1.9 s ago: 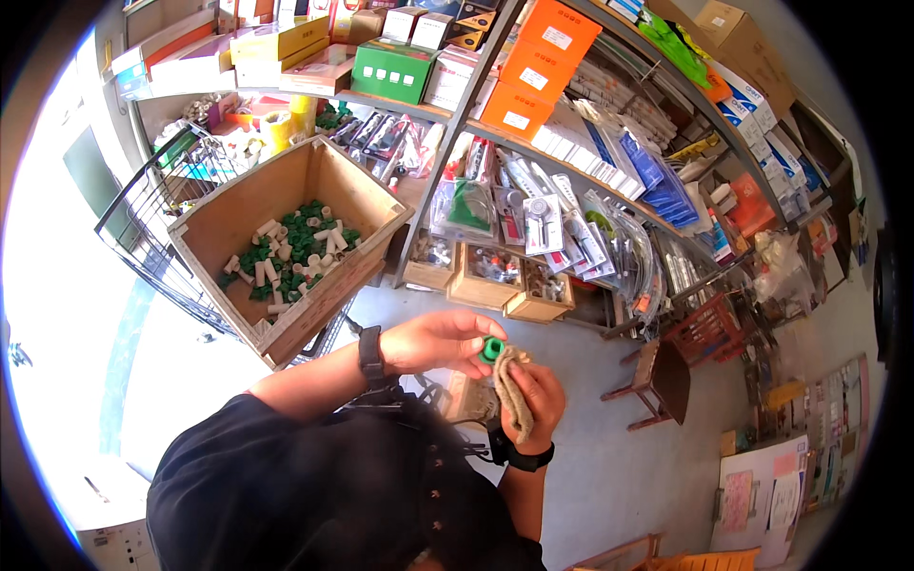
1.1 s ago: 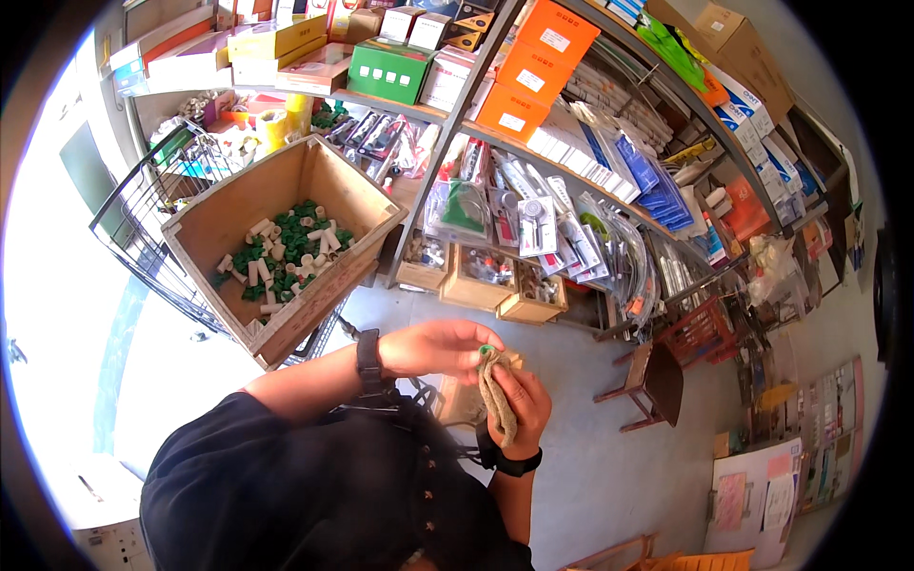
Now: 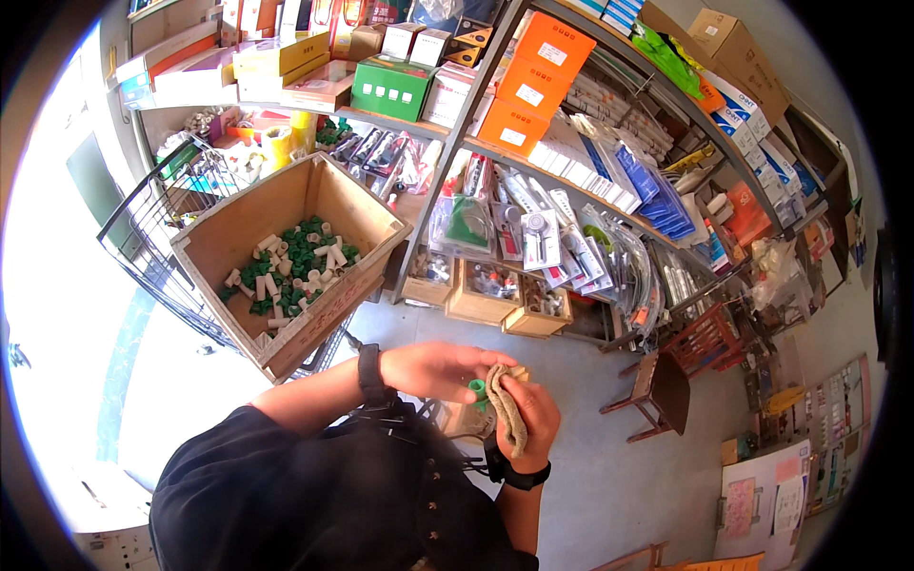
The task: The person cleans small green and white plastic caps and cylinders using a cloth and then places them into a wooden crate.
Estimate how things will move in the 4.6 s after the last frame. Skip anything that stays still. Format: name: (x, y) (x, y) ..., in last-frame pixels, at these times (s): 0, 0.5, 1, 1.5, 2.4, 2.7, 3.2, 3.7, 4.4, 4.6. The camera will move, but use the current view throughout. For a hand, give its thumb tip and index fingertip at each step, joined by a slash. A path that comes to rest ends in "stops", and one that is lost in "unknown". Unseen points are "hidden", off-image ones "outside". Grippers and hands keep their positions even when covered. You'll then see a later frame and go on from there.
beige cloth: (506, 404) (509, 399) (514, 408) (537, 379) (535, 393) (519, 394) (518, 402) (504, 392) (500, 404) (520, 406)
green plastic cap: (478, 390) (479, 383) (469, 392) (478, 354) (472, 360) (471, 363) (475, 346) (474, 341) (475, 351) (478, 359)
left hand: (474, 401)/(516, 362) (475, 395)/(511, 355) (462, 393)/(486, 381) (471, 343)/(492, 342) (467, 367)/(493, 347) (468, 371)/(496, 348) (476, 350)/(495, 334) (470, 349)/(480, 333) (469, 343)/(495, 347) (476, 351)/(501, 354)
right hand: (503, 397)/(507, 377) (499, 395)/(507, 375) (511, 413)/(502, 391) (521, 386)/(514, 376) (518, 384)/(520, 362) (508, 392)/(511, 366) (503, 394)/(507, 370) (504, 395)/(509, 365) (498, 399)/(504, 374) (507, 400)/(521, 374)

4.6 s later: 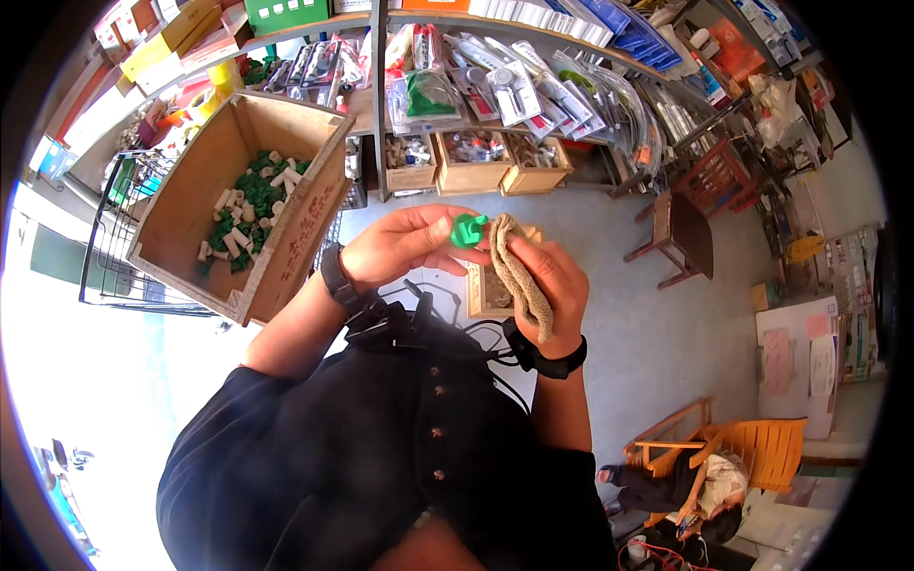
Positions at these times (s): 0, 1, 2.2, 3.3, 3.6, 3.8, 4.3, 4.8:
beige cloth: (518, 276) (644, 354) (604, 329) (605, 341) (609, 335) (621, 312) (590, 301) (626, 302)
green plastic cap: (467, 230) (515, 295) (515, 295) (515, 295) (515, 295) (515, 295) hidden hidden
green plastic cap: hidden hidden hidden hidden (308, 116) (420, 169) (556, 264) (564, 231)
left hand: (445, 222)/(481, 217) (528, 209)/(543, 192) (277, 215)/(272, 207) (259, 193)/(259, 183) (298, 126)/(314, 109) (402, 185)/(436, 150) (542, 273)/(570, 247) (558, 247)/(565, 219)
right hand: (502, 271)/(507, 236) (665, 342)/(659, 318) (659, 313)/(639, 318) (660, 335)/(639, 312) (649, 320)/(637, 306) (635, 302)/(625, 282) (571, 302)/(588, 263) (613, 302)/(626, 278)

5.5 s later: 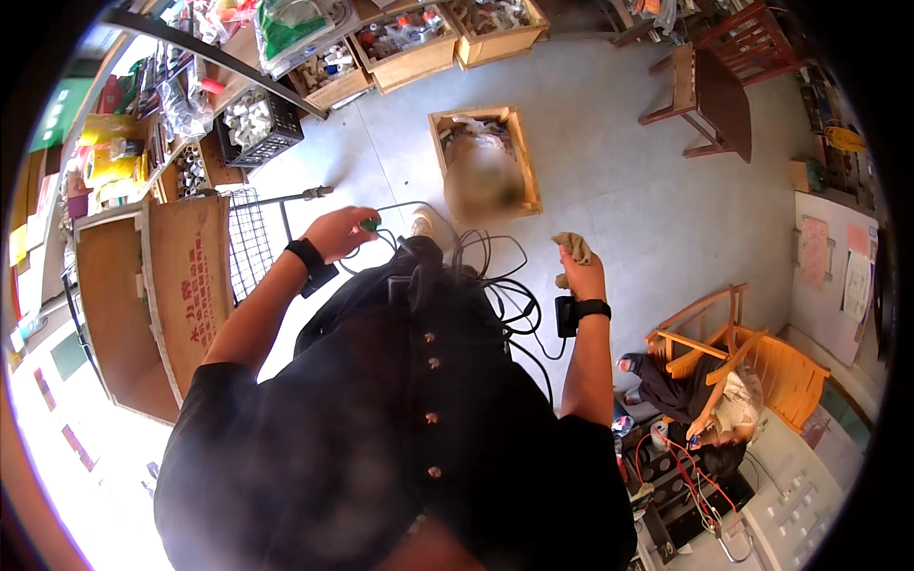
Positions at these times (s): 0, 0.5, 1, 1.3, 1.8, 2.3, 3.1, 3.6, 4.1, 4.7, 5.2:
beige cloth: (573, 248) (522, 215) (485, 200) (489, 215) (504, 201) (467, 217) (485, 195) (478, 210) (556, 200) (563, 154) (314, 338)
green plastic cap: (370, 224) (416, 264) hidden hidden hidden hidden hidden hidden (427, 242) (350, 174) (276, 291)
left hand: (371, 238)/(375, 222) (417, 271)/(417, 265) (424, 318)/(427, 310) stops
right hand: (562, 246)/(564, 249) (512, 216)/(519, 218) (480, 201)/(498, 198) (486, 195)/(490, 203) (504, 205)/(511, 203) (467, 192)/(464, 198) (490, 195)/(490, 192) (487, 211)/(490, 213) (548, 189)/(540, 190) (519, 168)/(511, 131) (314, 320)/(250, 302)

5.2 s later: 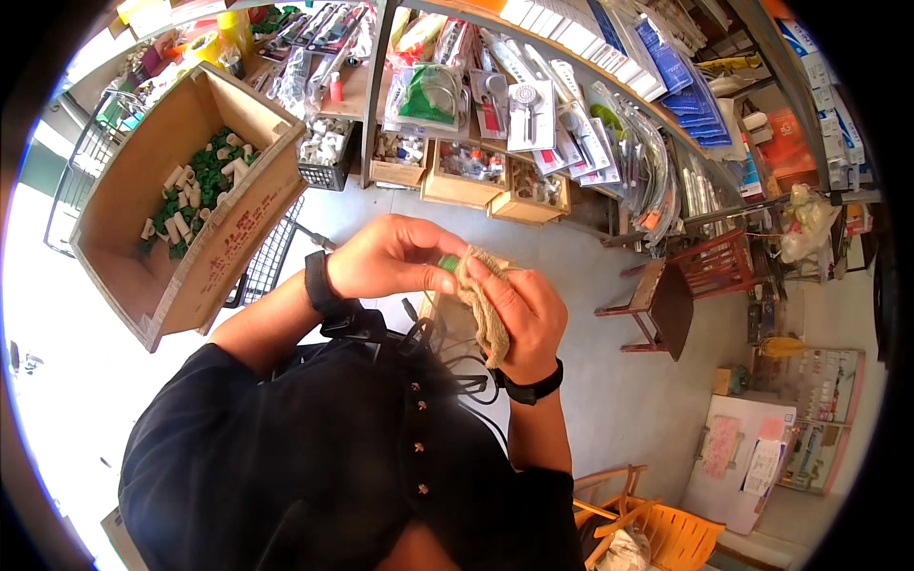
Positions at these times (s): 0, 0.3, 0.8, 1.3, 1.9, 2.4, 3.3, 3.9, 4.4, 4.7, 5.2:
beige cloth: (486, 303) (478, 320) (551, 369) (524, 368) (506, 378) (570, 363) (539, 384) (550, 387) (545, 378) (567, 374) (549, 391)
green plastic cap: (450, 267) (439, 291) (495, 320) (504, 299) (503, 301) (491, 299) (525, 317) (524, 332) (536, 315) (528, 324) (505, 338)
left hand: (449, 286)/(470, 255) (432, 297)/(457, 274) (486, 323)/(511, 302) (502, 312)/(522, 285) (487, 320)/(515, 285) (472, 313)/(498, 281) (508, 345)/(532, 291) (507, 347)/(542, 308) (515, 333)/(549, 290) (511, 327)/(541, 296) (491, 355)/(520, 296)
right hand: (475, 296)/(475, 256) (469, 318)/(470, 281) (525, 345)/(545, 325) (505, 349)/(517, 331) (495, 357)/(502, 338) (541, 337)/(564, 319) (530, 365)/(548, 342) (536, 370)/(551, 348) (533, 370)/(547, 352) (548, 364)/(567, 340) (532, 377)/(547, 356)

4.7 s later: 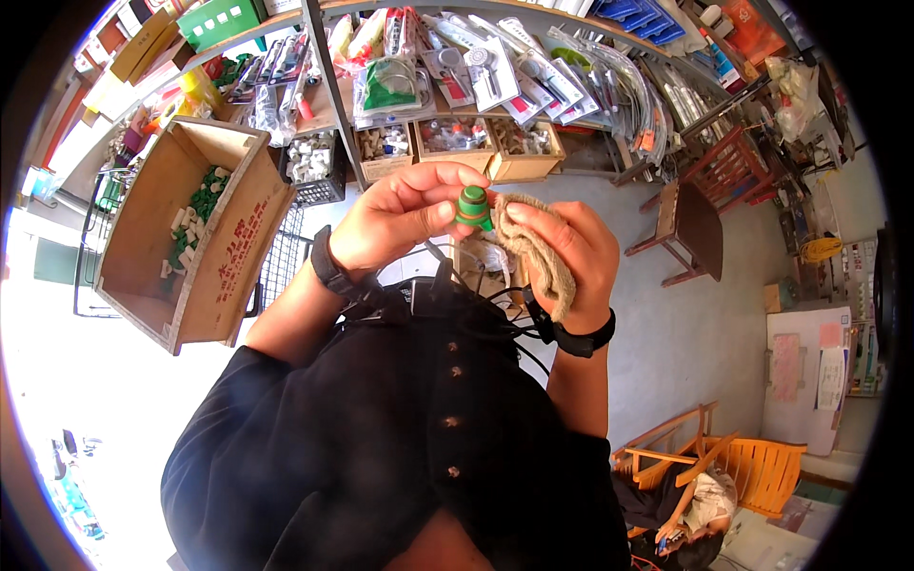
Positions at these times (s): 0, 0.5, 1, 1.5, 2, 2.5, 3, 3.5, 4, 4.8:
beige cloth: (534, 250) (519, 272) (491, 276) (509, 287) (493, 280) (485, 281) (507, 260) (621, 245) (631, 243) (636, 247)
green plastic cap: (473, 208) (452, 228) (432, 192) (451, 205) (444, 216) (454, 216) (474, 200) (570, 196) (582, 199) (578, 209)
left hand: (451, 212)/(480, 180) (431, 238)/(462, 189) (406, 219)/(441, 175) (436, 208)/(462, 187) (432, 227)/(459, 200) (443, 197)/(474, 202) (461, 212)/(482, 191) (573, 204)/(570, 190) (583, 202)/(580, 186) (580, 211)/(577, 197)
right hand: (514, 248)/(513, 207) (498, 264)/(494, 228) (479, 274)/(475, 245) (497, 286)/(493, 252) (486, 278)/(480, 242) (481, 275)/(477, 242) (500, 255)/(497, 229) (614, 242)/(617, 222) (626, 244)/(629, 224) (632, 251)/(634, 229)

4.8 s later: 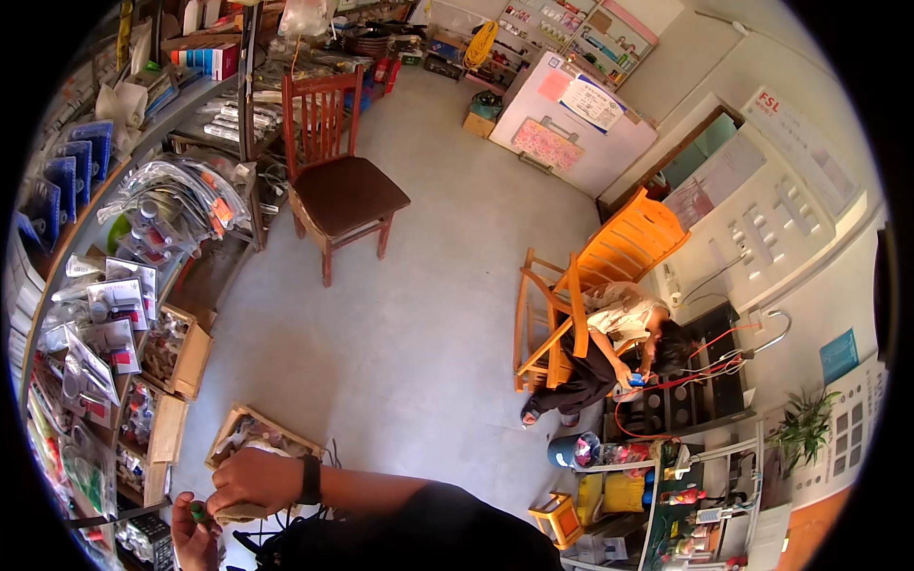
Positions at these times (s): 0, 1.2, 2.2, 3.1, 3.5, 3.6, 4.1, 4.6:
beige cloth: (240, 511) (263, 497) (249, 510) outside (343, 560) (346, 553) outside outside
green plastic cap: (199, 511) (234, 507) (226, 532) outside outside (218, 569) hidden hidden
left hand: (200, 522)/(188, 496) (224, 507)/(230, 499) (230, 543)/(210, 515) outside outside outside/(209, 567) unknown
right hand: (243, 519)/(220, 510) (261, 500)/(246, 493) (245, 516)/(218, 504) outside (324, 561)/(307, 545) (331, 554)/(312, 538) outside/(248, 556) outside

